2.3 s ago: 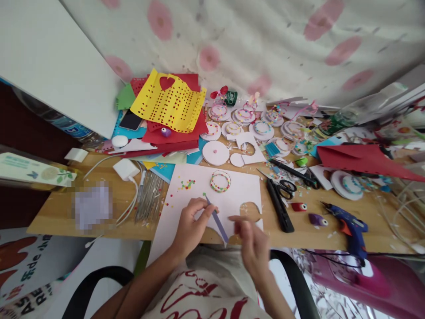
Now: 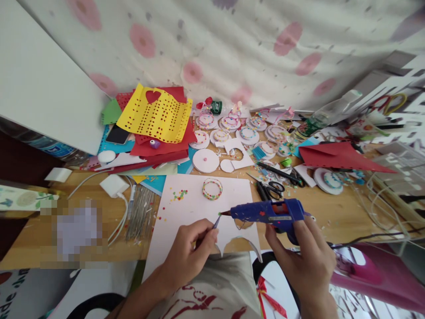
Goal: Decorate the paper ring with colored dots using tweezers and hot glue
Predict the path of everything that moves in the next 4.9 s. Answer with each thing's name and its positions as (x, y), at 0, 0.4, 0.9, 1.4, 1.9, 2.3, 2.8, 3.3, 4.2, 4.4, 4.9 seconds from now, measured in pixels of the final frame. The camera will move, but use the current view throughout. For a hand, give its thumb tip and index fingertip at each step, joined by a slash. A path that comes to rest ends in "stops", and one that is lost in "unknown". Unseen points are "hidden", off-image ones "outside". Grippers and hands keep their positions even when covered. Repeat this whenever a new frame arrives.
purple tweezers: (209, 235) (209, 234) (209, 231) (204, 240) (214, 233) (218, 233) (227, 226) (236, 205) stops
blue hot glue gun: (274, 214) (275, 213) (282, 205) (341, 210) (330, 212) stops
green paper dot: (220, 214) (219, 213) (218, 211) (213, 208) (211, 202) (209, 205) (219, 201) (223, 191) (219, 197) stops
left hand: (215, 229)/(210, 248) (216, 227)/(209, 247) (217, 225)/(212, 242) (215, 220)/(212, 236) (215, 215)/(217, 231) (218, 219)/(220, 232) (208, 211)/(214, 216) (213, 201)/(215, 193) (211, 198)/(214, 199) stops
right hand: (272, 219)/(275, 208) (268, 218)/(279, 215) (266, 217)/(281, 212) (325, 209)/(343, 229) (300, 213)/(294, 216) (223, 235)/(217, 249) (233, 232)/(235, 244) (235, 207)/(239, 219) (232, 209)/(237, 221) stops

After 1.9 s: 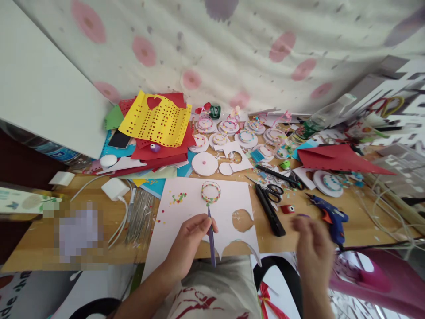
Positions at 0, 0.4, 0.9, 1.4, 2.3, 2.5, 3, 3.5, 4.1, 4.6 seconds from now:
purple tweezers: (211, 236) (215, 235) (224, 228) (234, 208) (232, 211) (232, 211) (233, 211) (233, 211) (235, 210) (252, 213)
green paper dot: (208, 205) (206, 208) (216, 204) (220, 194) (217, 200) (217, 200) (218, 201) (218, 201) hidden hidden
left hand: (212, 217)/(214, 234) (214, 221)/(217, 234) (205, 214)/(212, 219) (211, 204)/(213, 196) (209, 201)/(211, 202) (209, 201)/(212, 203) (209, 202)/(211, 204) (210, 202)/(212, 205) (208, 201)/(210, 204) (200, 205)/(205, 200)
right hand: (297, 216)/(292, 219) (220, 237)/(214, 252) (229, 234)/(232, 247) (233, 210)/(237, 221) (230, 211)/(236, 224) (230, 212)/(236, 224) (230, 212)/(237, 224) (230, 212)/(236, 224) (234, 212)/(239, 225) (249, 216)/(244, 214)

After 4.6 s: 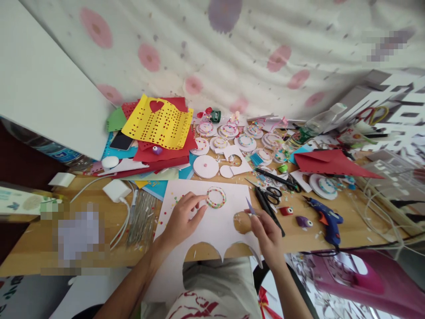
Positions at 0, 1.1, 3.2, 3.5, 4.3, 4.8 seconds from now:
purple tweezers: (254, 214) (192, 215) (267, 197) (248, 203) (300, 220) (393, 283)
left hand: (204, 206)/(208, 201) (160, 228)/(146, 248) (223, 196)/(222, 198) (212, 202)/(212, 204) (191, 225)/(194, 224) (201, 262)/(205, 263)
right hand: (251, 217)/(246, 216) (192, 216)/(192, 219) (279, 188)/(274, 192) (246, 197)/(243, 204) (299, 228)/(287, 220) unknown

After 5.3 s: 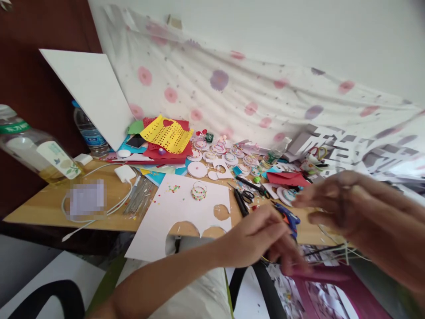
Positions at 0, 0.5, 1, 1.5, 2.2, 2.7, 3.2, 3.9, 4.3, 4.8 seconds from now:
purple tweezers: (344, 202) (264, 174) (218, 218) (210, 221) (210, 220) (194, 215) (183, 216) (191, 214) (193, 211) (193, 210)
blue hot glue gun: (288, 217) (288, 217) (288, 217) (288, 217) (288, 217) (288, 217) (288, 217) (288, 217) (253, 214) (250, 214)
yellow paper dot: hidden hidden hidden (197, 206) (196, 209) (189, 198) (192, 202) (199, 202) (202, 199) (202, 199)
left hand: (285, 218)/(276, 230) (170, 148)/(164, 156) (196, 204)/(199, 208) (194, 201)/(199, 205) (195, 202)/(200, 207) (194, 201)/(196, 212) (191, 207)/(188, 222) (198, 206)/(195, 221) (201, 204)/(197, 218) (201, 203)/(196, 217)
right hand: (329, 192)/(306, 194) (261, 175)/(258, 179) (212, 217)/(212, 222) (205, 220)/(205, 226) (205, 219)/(204, 226) (231, 216)/(225, 217) unknown

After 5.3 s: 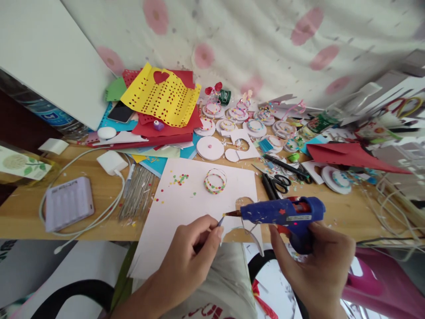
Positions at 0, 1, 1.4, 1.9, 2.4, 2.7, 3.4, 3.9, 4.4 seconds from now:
purple tweezers: (211, 238) (210, 230) (209, 230) (202, 239) (217, 234) (235, 225) (249, 198) (241, 199) (240, 200)
blue hot glue gun: (289, 216) (271, 207) (268, 207) (351, 214) (334, 210) stops
yellow paper dot: (224, 215) (222, 209) (221, 209) (210, 202) (215, 196) (231, 190) (236, 182) (226, 187) (225, 188)
left hand: (223, 226)/(216, 249) (224, 218)/(218, 238) (221, 218)/(217, 238) (215, 211)/(211, 231) (219, 204)/(219, 222) (235, 201)/(238, 214) (207, 187)/(214, 185) (216, 187)/(216, 183) (215, 186)/(215, 185)
right hand: (266, 228)/(301, 241) (257, 227)/(283, 213) (256, 225)/(279, 213) (329, 212)/(353, 225) (334, 211)/(347, 220) (252, 216)/(233, 231) (245, 194)/(243, 206) (237, 196)/(235, 205) (236, 197)/(234, 205)

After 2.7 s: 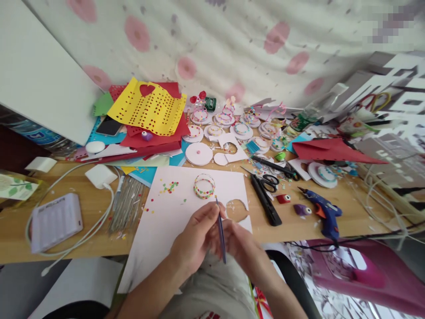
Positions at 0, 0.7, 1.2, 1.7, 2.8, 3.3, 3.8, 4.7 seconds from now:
purple tweezers: (220, 230) (237, 201) (230, 203) stops
yellow paper dot: (216, 196) (223, 187) (215, 193) stops
left hand: (219, 206)/(224, 219) (192, 194)/(200, 191) (204, 194)/(205, 190) (204, 192)/(204, 191) stops
right hand: (237, 220)/(220, 237) (232, 198)/(232, 210) (226, 200)/(226, 210) stops

